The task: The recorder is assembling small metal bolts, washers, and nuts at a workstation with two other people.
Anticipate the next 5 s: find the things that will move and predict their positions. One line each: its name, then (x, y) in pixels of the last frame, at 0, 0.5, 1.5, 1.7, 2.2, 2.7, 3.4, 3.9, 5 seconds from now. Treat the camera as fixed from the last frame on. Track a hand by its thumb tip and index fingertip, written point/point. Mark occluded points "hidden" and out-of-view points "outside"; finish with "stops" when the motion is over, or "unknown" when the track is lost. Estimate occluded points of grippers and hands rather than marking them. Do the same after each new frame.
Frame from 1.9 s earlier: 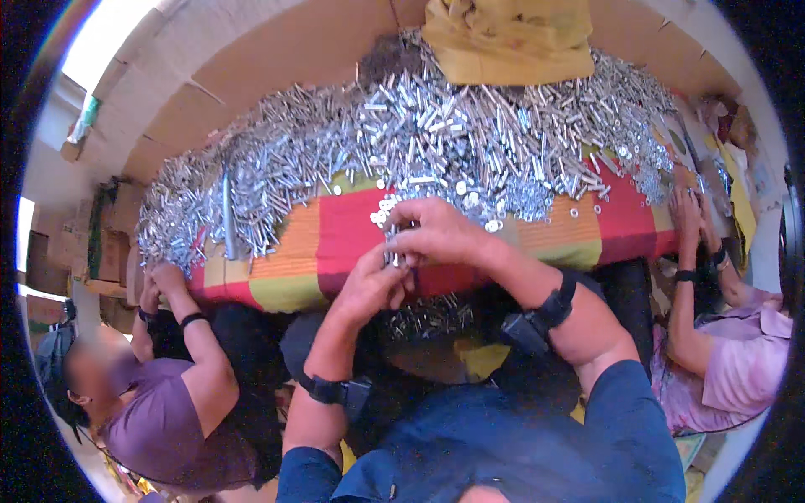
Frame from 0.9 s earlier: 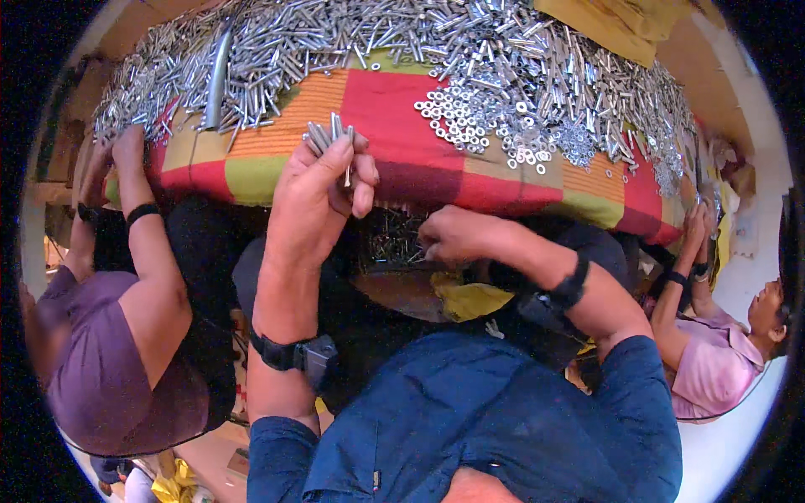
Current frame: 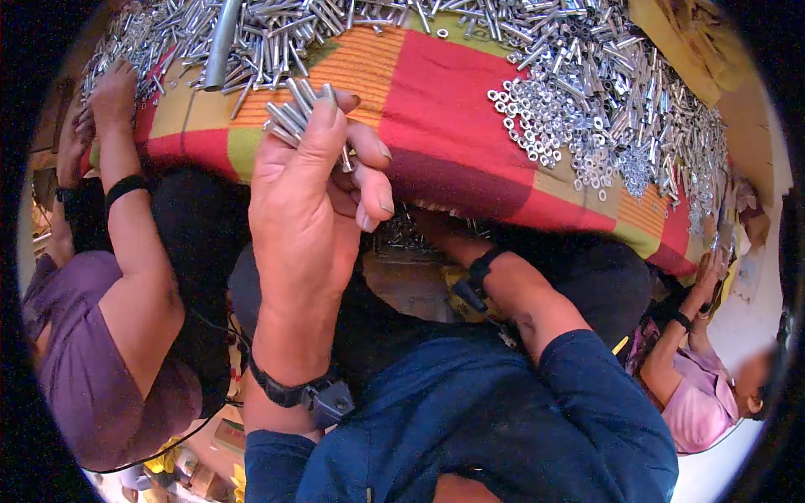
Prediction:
bunch of steel bolts: (302, 113) (379, 117) (511, 167) (512, 175) (520, 173) (516, 166) (520, 173) (518, 177) (506, 169)
metal bolt sleeve: hidden hidden hidden hidden hidden (602, 119) (569, 164) (561, 183) (542, 203)
left hand: (311, 105)/(348, 97) (405, 118)/(423, 119) (536, 190)/(527, 183) (528, 194)/(524, 193) (536, 192)/(530, 190) (538, 184)/(531, 179) (539, 194)/(530, 193) (538, 203)/(531, 199) (531, 190)/(518, 188)
right hand: (402, 210)/(407, 204) (423, 261)/(425, 253) (557, 178)/(548, 167) (571, 160)/(569, 149) (601, 125)/(609, 126) (610, 137)/(603, 130) (588, 169)/(573, 157) (583, 179)/(572, 176) (553, 213)/(555, 195)

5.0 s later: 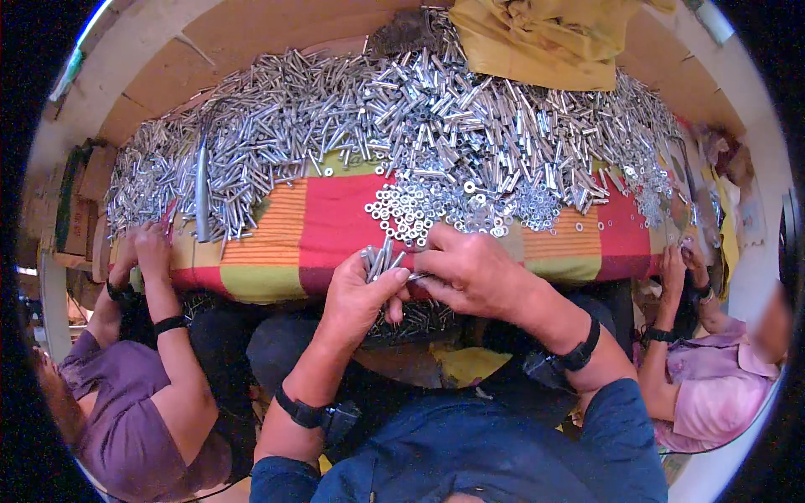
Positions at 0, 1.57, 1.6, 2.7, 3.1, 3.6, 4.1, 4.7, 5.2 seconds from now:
bunch of steel bolts: (381, 262) (371, 259) (370, 259) (373, 260) (373, 262) (370, 265) (362, 264) (360, 265) (352, 261)
metal bolt sleeve: (416, 277) (401, 267) (402, 267) (411, 268) (411, 271) (409, 273) (402, 271) (399, 275) (394, 266)
left hand: (404, 271)/(399, 271) (386, 263)/(385, 273) (387, 262)/(387, 273) (389, 262)/(390, 277) (389, 266)/(388, 279) (388, 267)/(389, 282) (380, 268)/(382, 279) (379, 268)/(379, 279) (371, 262)/(372, 272)
right hand: (426, 282)/(420, 268) (412, 272)/(412, 269) (412, 273)/(411, 271) (527, 222)/(526, 220) (502, 246)/(500, 238) (489, 249)/(490, 238) (434, 268)/(430, 263) (423, 273)/(422, 274) (425, 245)/(440, 239)

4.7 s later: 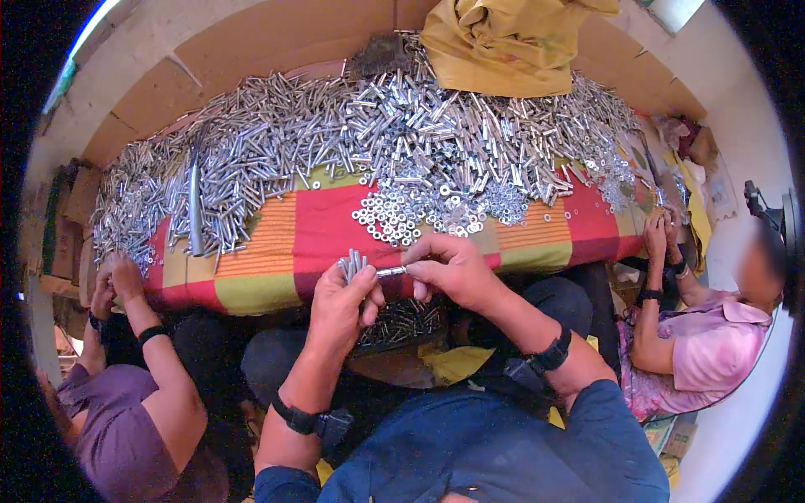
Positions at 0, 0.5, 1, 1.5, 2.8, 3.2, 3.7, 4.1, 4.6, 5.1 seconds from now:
bunch of steel bolts: (352, 265) (345, 263) (345, 263) (338, 263) (340, 261) (342, 262) (347, 266) (374, 273) stops
left hand: (370, 267)/(370, 277) (362, 262)/(364, 271) (362, 261)/(365, 272) (359, 260)/(363, 269) (363, 260)/(369, 261) (363, 263)/(369, 265) (368, 269)/(370, 273) (387, 278)/(395, 281) (394, 282)/(398, 280) (396, 282)/(397, 279)
right hand: (411, 266)/(409, 269) (409, 246)/(421, 241) (416, 243)/(422, 239) (401, 270)/(400, 258) (401, 264)/(400, 264) (402, 274)/(400, 259) (399, 276)/(399, 293) (460, 200)/(463, 194) (461, 201)/(465, 194) (435, 236)/(428, 234)

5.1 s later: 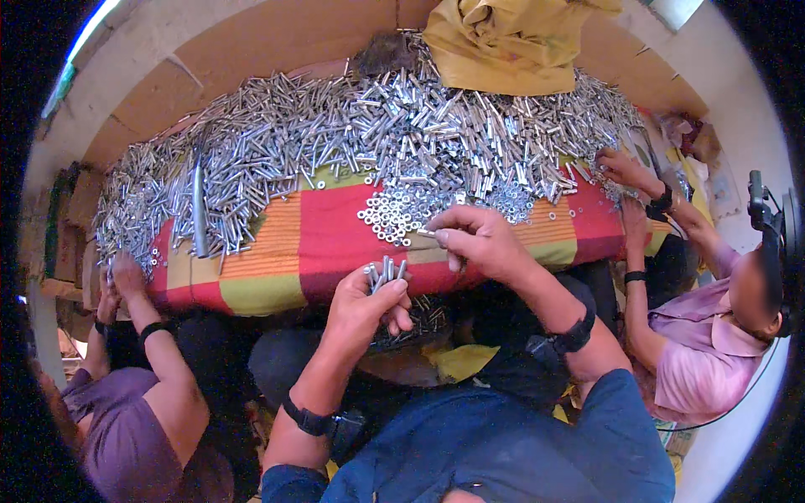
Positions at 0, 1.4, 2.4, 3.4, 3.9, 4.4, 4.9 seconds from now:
bunch of steel bolts: (385, 273) (381, 277) (375, 273) (369, 269) (360, 268) stops
metal bolt sleeve: (426, 233) (414, 292) (409, 282) (403, 277) (397, 269) stops
left hand: (402, 282)/(403, 279) (398, 284)/(398, 294) (392, 276)/(391, 291) (386, 271)/(387, 286) (376, 265)/(381, 282) stops
right hand: (440, 236)/(433, 234) (429, 293)/(424, 288) (514, 221)/(517, 217) (502, 239)/(502, 233) (428, 263)/(425, 263) (417, 262)/(412, 261) (435, 242)/(439, 233)

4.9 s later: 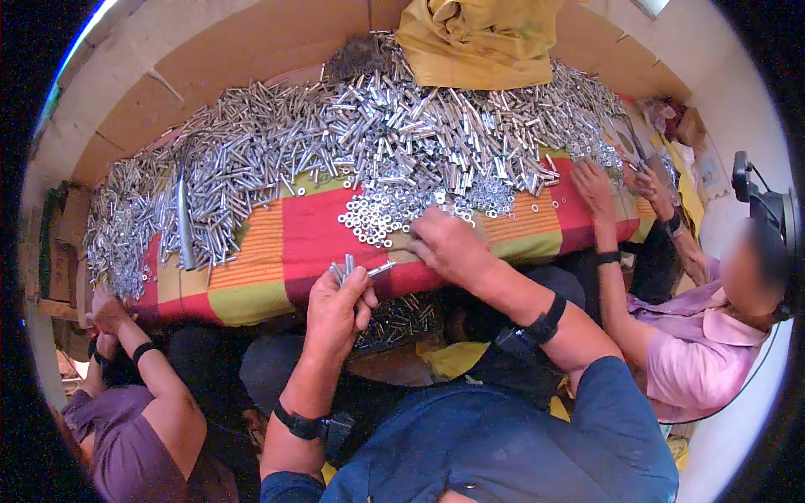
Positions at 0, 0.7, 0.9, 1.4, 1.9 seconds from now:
small hex nut: hidden hidden (408, 255) (395, 267) (401, 268)
right hand: (418, 241)/(421, 231) (423, 242)/(423, 232) (413, 255)/(407, 251) (401, 268)/(398, 258) (400, 267)/(402, 262)

